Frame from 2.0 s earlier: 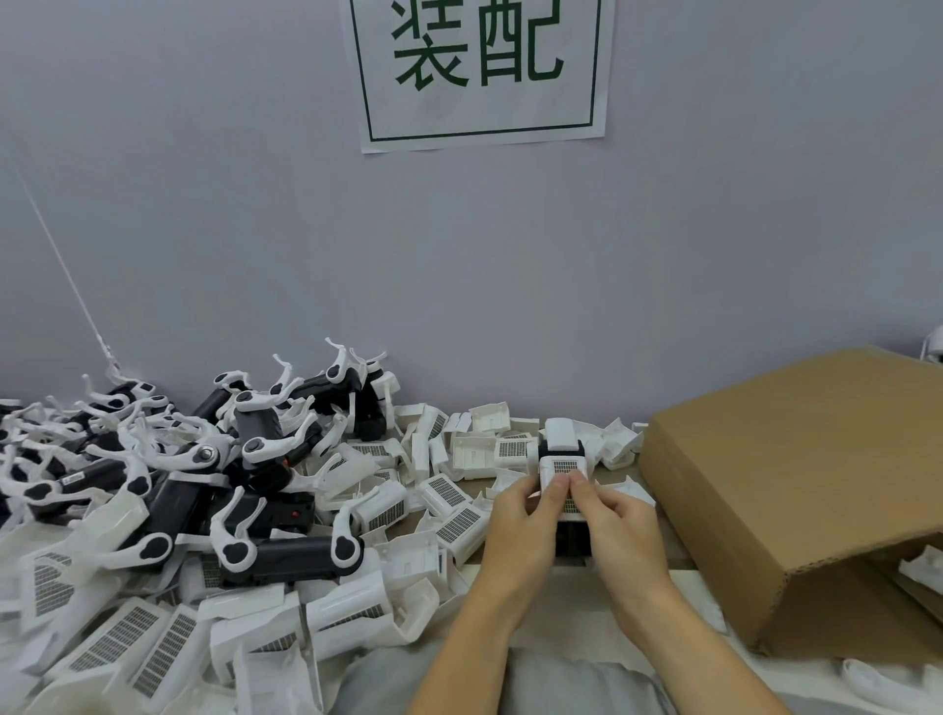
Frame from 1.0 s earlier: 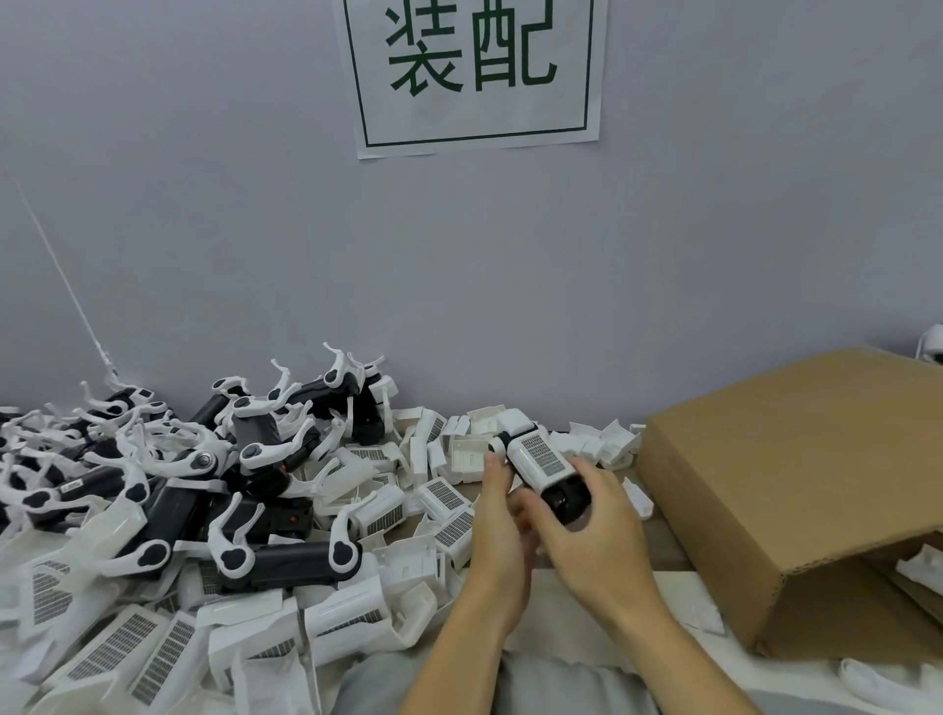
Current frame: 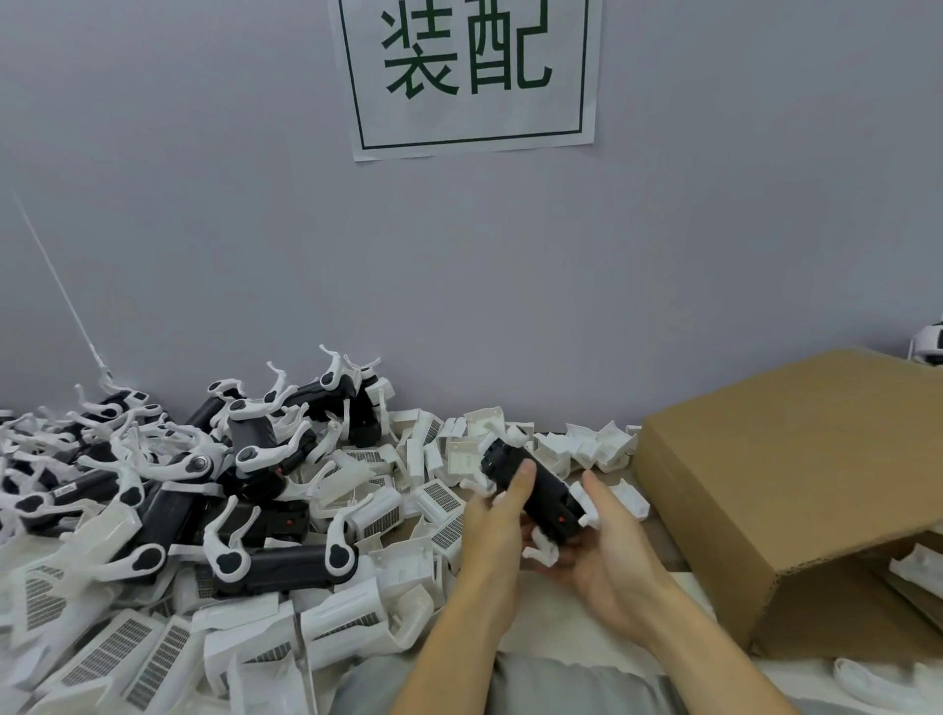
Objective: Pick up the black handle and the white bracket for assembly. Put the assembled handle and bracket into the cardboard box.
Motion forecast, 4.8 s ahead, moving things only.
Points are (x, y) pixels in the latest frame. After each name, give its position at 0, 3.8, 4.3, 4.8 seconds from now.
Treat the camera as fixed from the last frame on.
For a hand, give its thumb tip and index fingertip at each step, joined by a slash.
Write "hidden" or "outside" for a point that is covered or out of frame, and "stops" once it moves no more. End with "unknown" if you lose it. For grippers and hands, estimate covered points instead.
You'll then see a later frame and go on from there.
black handle with white arms: (253, 438) hidden (578, 490) (511, 475)
right hand: (572, 472)/(520, 497) (559, 517)/(564, 454) (544, 490)/(573, 467) (570, 470)/(581, 437)

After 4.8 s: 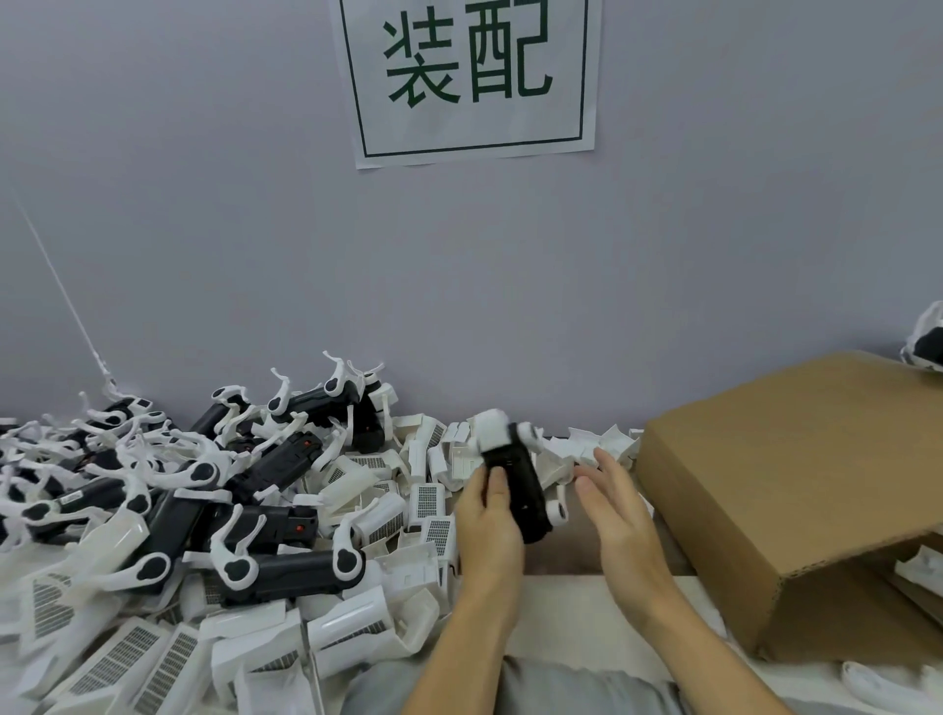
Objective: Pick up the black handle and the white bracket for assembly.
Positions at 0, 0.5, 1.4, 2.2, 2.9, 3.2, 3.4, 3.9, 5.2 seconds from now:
black handle with white arms: (516, 479) (501, 490) (534, 487) (534, 487) (507, 503) (515, 494) (491, 493) (511, 490) (535, 486)
white vented bracket: (630, 504) (630, 504) (630, 504) (630, 504) (618, 506) (617, 498) (606, 503) (591, 455) (558, 494)
left hand: (499, 468)/(522, 477) (490, 455)/(526, 468) (529, 472)/(542, 459) (528, 473)/(540, 460) (494, 483)/(509, 477) (513, 488)/(512, 474) (497, 471)/(508, 465) (515, 478)/(499, 466) (519, 465)/(547, 466)
right hand: (575, 474)/(585, 441) (540, 503)/(532, 486) (536, 526)/(522, 497) (546, 536)/(519, 501) (609, 514)/(591, 490) (607, 540)/(601, 554) (604, 518)/(603, 510) (595, 464)/(591, 417) (532, 492)/(541, 457)

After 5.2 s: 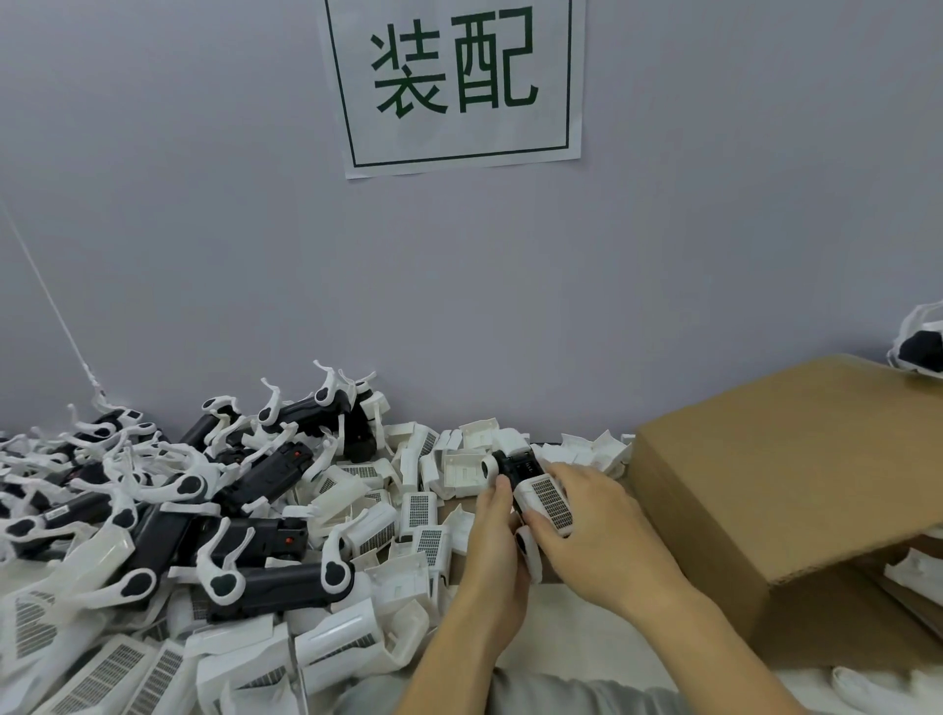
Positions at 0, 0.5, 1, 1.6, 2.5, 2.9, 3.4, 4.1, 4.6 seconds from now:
black handle with white arms: (526, 494) (540, 502) (527, 499) (555, 517) (546, 508) (551, 508) (541, 485) (561, 494) (554, 496)
white vented bracket: (547, 503) (556, 494) (525, 492) (555, 515) (545, 501) (545, 490) (535, 467) hidden hidden
left hand: (509, 473)/(537, 474) (525, 471)/(568, 479) (522, 473)/(529, 470) (542, 476)/(565, 489) (540, 487)/(548, 486) (556, 505)/(561, 489) (525, 463)/(544, 475) (507, 471)/(518, 459) (505, 468)/(518, 456)
right hand: (521, 500)/(531, 464) (539, 486)/(555, 464) (517, 504)/(516, 461) (556, 474)/(529, 503) (555, 492)/(534, 497) (569, 495)/(539, 491) (526, 505)/(543, 464) (598, 471)/(554, 487) (590, 489)/(554, 503)

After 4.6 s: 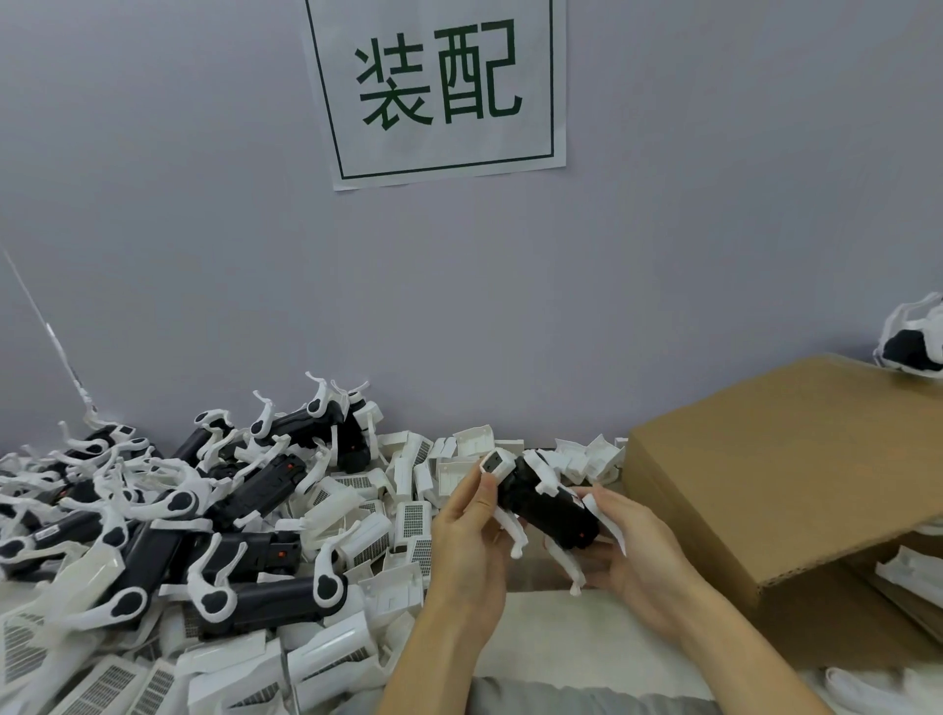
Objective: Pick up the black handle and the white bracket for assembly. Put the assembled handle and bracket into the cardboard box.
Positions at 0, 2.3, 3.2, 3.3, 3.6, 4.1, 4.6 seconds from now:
black handle with white arms: (270, 601) (573, 533) (566, 553) (569, 550) (527, 495) stops
left hand: (496, 476)/(510, 464) (550, 520)/(559, 525) (565, 549)/(577, 534) (586, 562)/(584, 525) (535, 501)/(542, 483) (531, 488)/(533, 475) (535, 499)/(538, 475)
right hand: (582, 495)/(546, 509) (588, 478)/(570, 456) (531, 484)/(504, 441) (536, 481)/(506, 436) (549, 469)/(539, 428) (495, 556)/(508, 505) (502, 553)/(507, 511)

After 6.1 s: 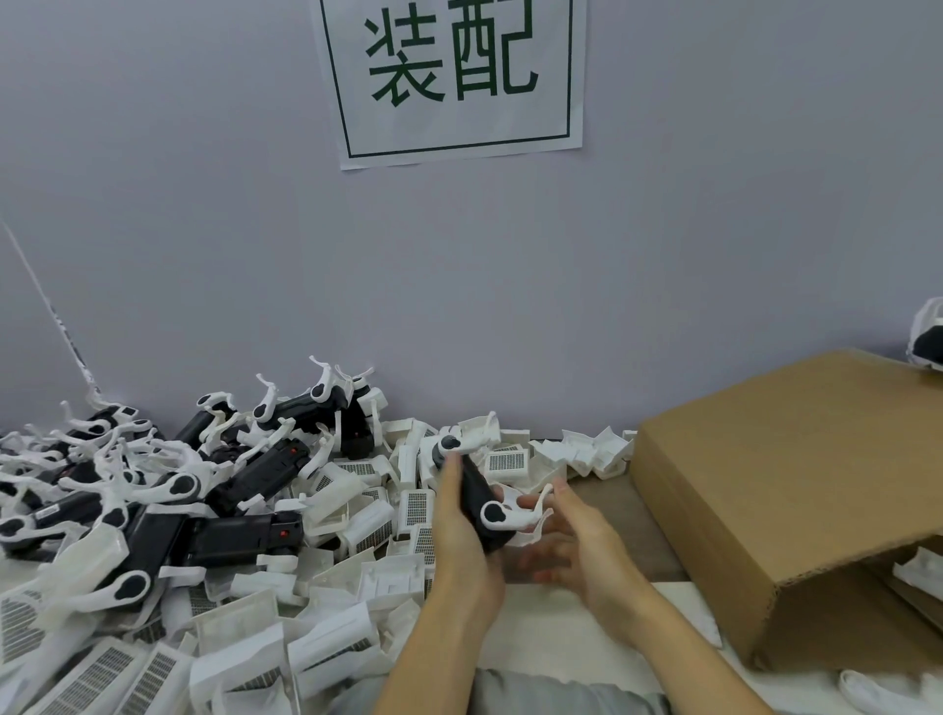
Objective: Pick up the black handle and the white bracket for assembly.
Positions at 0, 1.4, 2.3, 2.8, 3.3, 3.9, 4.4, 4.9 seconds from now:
black handle with white arms: (479, 498) (512, 499) (513, 498) (514, 499) (513, 499) (512, 499) (510, 498) (486, 496)
left hand: (467, 451)/(498, 471) (502, 473)/(527, 481) (500, 475)/(522, 480) (502, 475)/(524, 481) (501, 475)/(522, 480) (501, 474)/(524, 481) (498, 471)/(517, 476) (479, 462)/(472, 464)
right hand: (545, 475)/(505, 503) (514, 522)/(502, 516) (519, 539)/(502, 508) (517, 539)/(502, 514) (519, 542)/(502, 517) (519, 545)/(503, 518) (519, 537)/(503, 506) (539, 495)/(534, 474)

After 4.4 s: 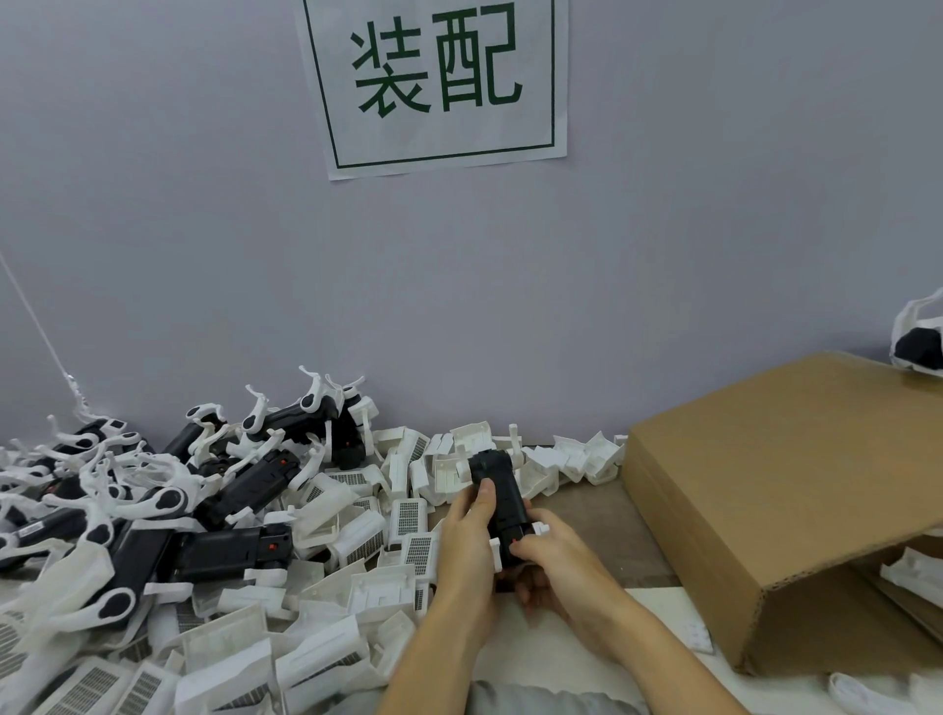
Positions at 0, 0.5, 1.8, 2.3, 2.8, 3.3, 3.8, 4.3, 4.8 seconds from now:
black handle with white arms: (501, 506) (478, 505) (495, 510) (511, 511) (489, 509) (492, 509) (537, 511) stops
white vented bracket: hidden hidden hidden hidden (552, 494) (586, 485) (556, 503) stops
left hand: (488, 479)/(508, 483) (470, 470)/(463, 473) (483, 482)/(500, 485) (499, 486)/(509, 481) (477, 486)/(490, 482) (486, 483)/(494, 474) (526, 495)/(542, 474) (539, 491)/(566, 478) (538, 492)/(563, 478)
right hand: (510, 545)/(494, 514) (529, 502)/(524, 482) (550, 475)/(550, 439) (537, 488)/(548, 442) (543, 493)/(553, 469) (574, 457)/(573, 473) (547, 486)/(563, 470) (542, 486)/(566, 476) (534, 493)/(565, 485)

